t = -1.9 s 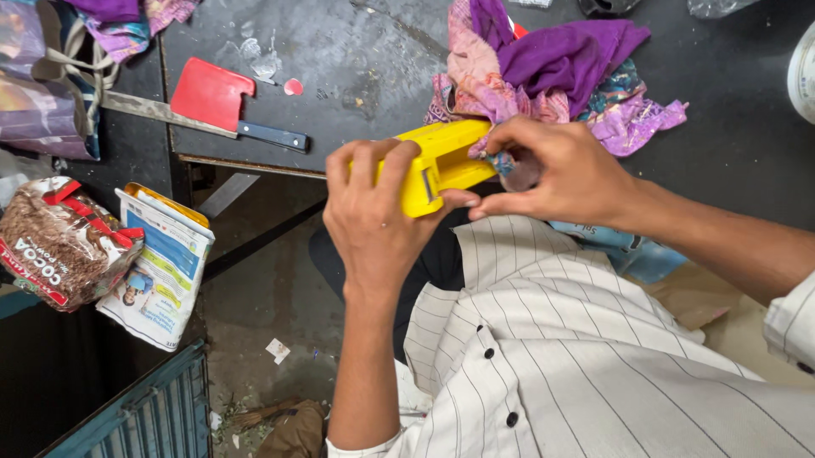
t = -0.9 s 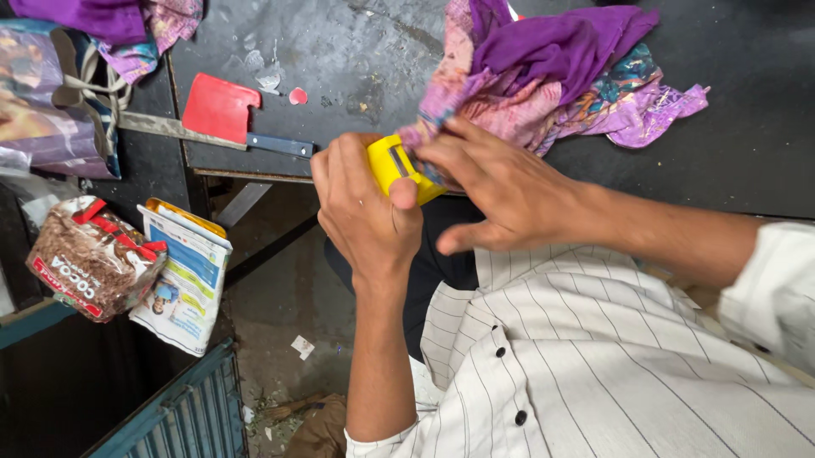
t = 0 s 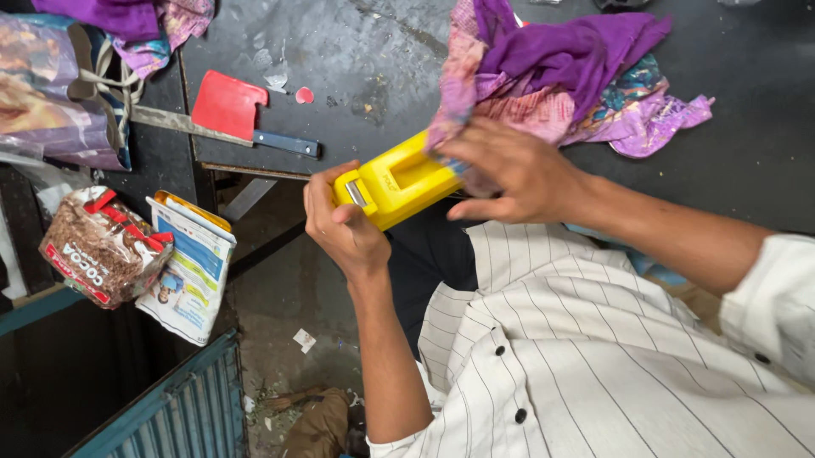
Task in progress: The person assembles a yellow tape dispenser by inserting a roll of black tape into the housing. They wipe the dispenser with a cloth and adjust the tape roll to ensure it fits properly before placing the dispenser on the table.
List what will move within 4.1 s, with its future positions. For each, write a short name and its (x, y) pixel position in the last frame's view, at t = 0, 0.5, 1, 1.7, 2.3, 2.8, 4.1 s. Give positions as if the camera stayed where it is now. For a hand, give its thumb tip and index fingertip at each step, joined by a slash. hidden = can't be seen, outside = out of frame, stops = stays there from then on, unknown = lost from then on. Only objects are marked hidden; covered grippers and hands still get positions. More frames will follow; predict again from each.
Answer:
yellow tape dispenser: (401, 178) (403, 183) (393, 187) (367, 191) (382, 173) (362, 173) (366, 184)
purple and pink patterned cloth: (548, 79) (526, 92) (508, 93) (478, 121) (446, 107) (444, 100) (437, 109)
left hand: (343, 211)/(351, 167) (406, 220)/(373, 173) (373, 237)/(348, 183) (403, 192)/(337, 163) (409, 200)/(342, 166) (397, 188)/(333, 166) (401, 207)/(345, 177)
right hand: (454, 217)/(443, 143) (464, 227)/(436, 186) (535, 151)/(528, 135) (391, 210)/(359, 129) (447, 71)/(455, 34) (407, 184)/(386, 170) (402, 205)/(388, 201)

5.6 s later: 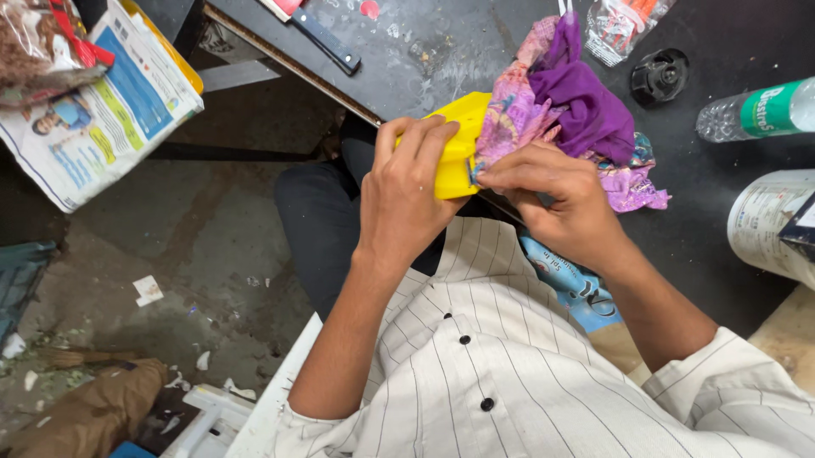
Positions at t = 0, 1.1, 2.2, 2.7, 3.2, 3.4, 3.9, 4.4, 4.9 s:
yellow tape dispenser: (458, 142) (469, 133) (455, 133) (441, 132) (447, 131) (452, 136) (368, 94) (385, 105) (399, 125)
black tape roll spool: (658, 76) (658, 76) (658, 76) (658, 76) (658, 76) (658, 76) (640, 74) (513, 24) (411, 89)
purple and pink patterned cloth: (567, 114) (492, 108) (457, 93) (455, 90) (464, 90) (490, 103) (496, 114) stops
left hand: (464, 184)/(452, 125) (472, 153)/(458, 125) (475, 153)/(463, 138) (476, 152)/(458, 151) (473, 165)/(457, 152) (449, 173)/(442, 137) (382, 135)/(324, 117) (438, 191)/(372, 148) (396, 193)/(337, 154)
right hand: (509, 191)/(480, 178) (563, 145)/(559, 139) (533, 150)/(499, 134) (520, 151)/(505, 148) (514, 162)/(496, 154) (516, 152)/(503, 150) (610, 94)/(638, 42) (509, 41)/outside (402, 85)/(408, 48)

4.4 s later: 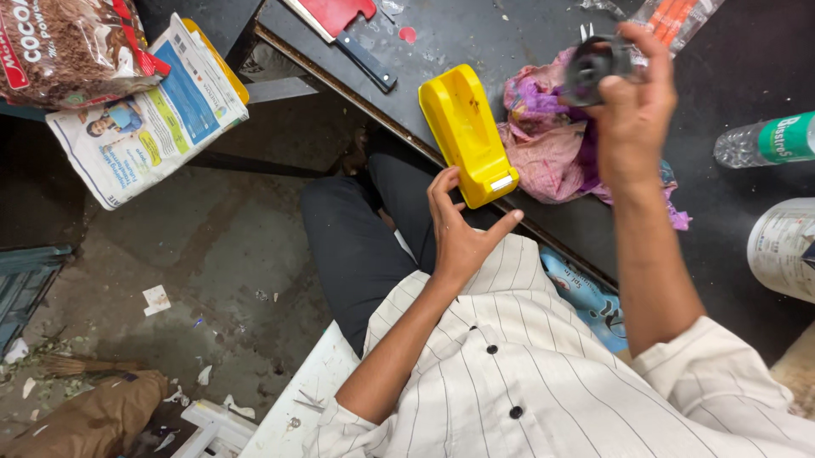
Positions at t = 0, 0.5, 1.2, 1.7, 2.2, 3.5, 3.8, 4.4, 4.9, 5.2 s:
yellow tape dispenser: (467, 135) (478, 154) (478, 154) (478, 154) (470, 150) (467, 152) (467, 154) (472, 155) (462, 155) (475, 157)
black tape roll spool: (597, 71) (496, 123) (485, 128) (482, 139) (475, 130) (473, 137) (471, 128) stops
left hand: (517, 215)/(455, 172) (478, 215)/(417, 177) (449, 212)/(397, 182) (465, 217)/(413, 176) (503, 216)/(474, 184) (505, 215)/(474, 196) (498, 218)/(474, 199) (504, 221)/(478, 207) stops
right hand: (608, 83)/(627, 36) (507, 114)/(514, 83) (502, 159)/(483, 104) (511, 158)/(475, 113) (489, 159)/(473, 109) (494, 164)/(468, 114) (483, 157)/(461, 103) (489, 177)/(481, 129) (462, 160)/(470, 109) (503, 168)/(515, 128)

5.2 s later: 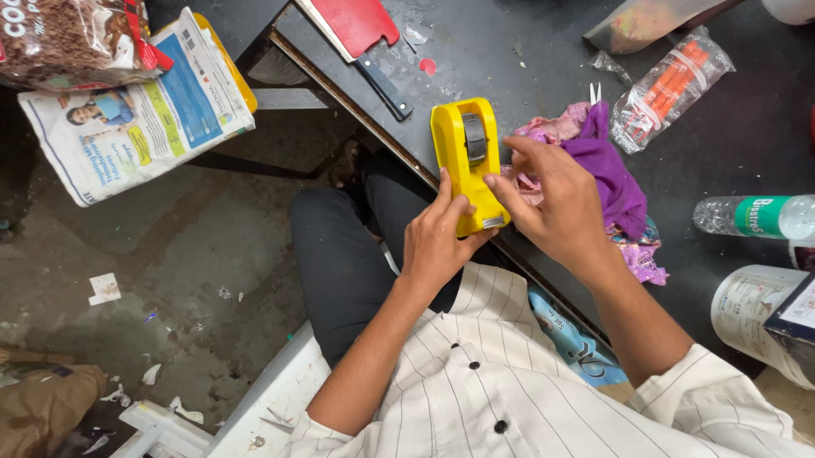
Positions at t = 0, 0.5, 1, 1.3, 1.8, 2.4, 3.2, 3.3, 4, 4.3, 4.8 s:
yellow tape dispenser: (469, 165) (469, 169) (471, 165) (476, 160) (476, 164) (473, 167) (482, 166) (485, 166) (491, 161) (481, 159) (475, 165)
black tape roll spool: (474, 137) (474, 138) (476, 139) (484, 136) (485, 132) (493, 131) (484, 140) (485, 141) (498, 132) (490, 132) (487, 125)
left hand: (493, 231)/(467, 212) (495, 231)/(466, 213) (494, 231)/(465, 216) (494, 229)/(465, 213) (495, 233)/(467, 216) (497, 234)/(469, 217) (492, 201)/(454, 95) (503, 189)/(473, 89) (469, 92)/(480, 97) (463, 88)/(474, 96) (457, 92)/(468, 99)
right hand: (495, 183)/(512, 144) (478, 174)/(463, 100) (475, 175)/(459, 100) (478, 174)/(472, 106) (475, 144)/(486, 104) (483, 142)/(484, 106) (480, 174)/(475, 100) (480, 174)/(475, 98) (492, 167)/(489, 92) (487, 168)/(481, 93) (488, 158)/(493, 94)

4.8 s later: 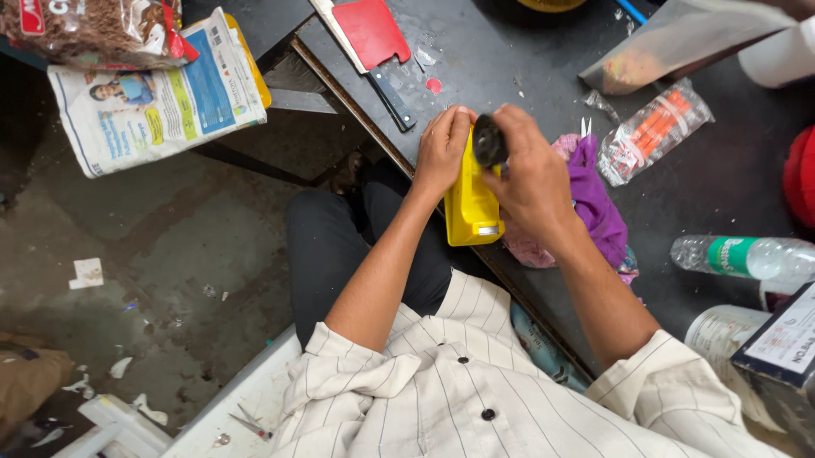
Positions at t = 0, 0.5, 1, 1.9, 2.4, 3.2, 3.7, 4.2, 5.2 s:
black tape roll spool: (488, 141) (477, 193) (464, 226) (431, 249) (432, 253) (453, 286) (464, 308) (473, 225) (481, 173)
left hand: (462, 113)/(471, 122) (448, 189)/(456, 164) (447, 251)/(444, 210) (444, 235)/(403, 249) (444, 241)/(406, 258) (430, 330)/(446, 242) (438, 353)/(465, 258) (415, 237)/(436, 183) (402, 191)/(412, 183)
right hand: (485, 174)/(495, 113) (469, 237)/(495, 153) (516, 231)/(491, 192) (482, 255)/(458, 220) (486, 262)/(458, 218) (463, 302)/(486, 257) (461, 299)/(485, 266) (483, 247)/(501, 204) (473, 203)/(487, 146)

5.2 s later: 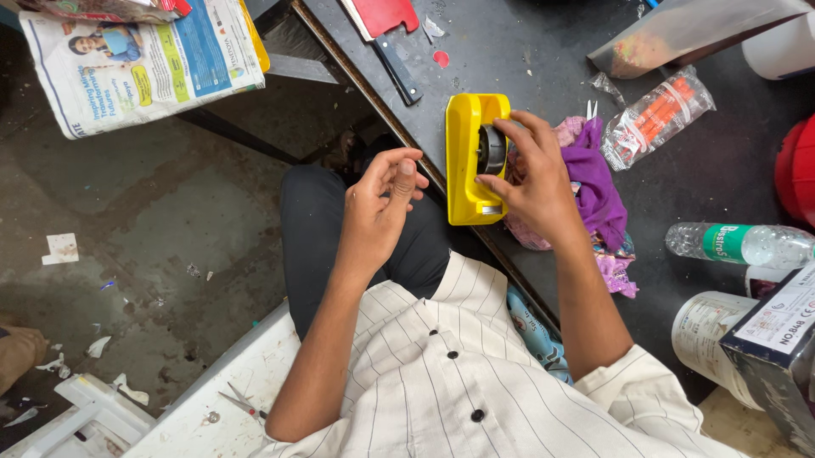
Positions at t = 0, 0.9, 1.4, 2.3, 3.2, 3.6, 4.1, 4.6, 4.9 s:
black tape roll spool: (492, 150) (498, 132) (503, 127) (495, 127) stops
left hand: (412, 164)/(421, 157) (415, 168)/(423, 163) (422, 170)/(429, 165) (422, 170)/(428, 168) (427, 177)/(428, 174) (426, 176)/(426, 175) (426, 177)/(426, 175) stops
right hand: (481, 182)/(499, 122) (485, 170)/(500, 95) (498, 159)/(507, 98) (529, 159)/(539, 150) (516, 157)/(513, 107) (514, 156)/(512, 109) (513, 157)/(510, 111) (486, 162)/(507, 114) (524, 174)/(527, 164)

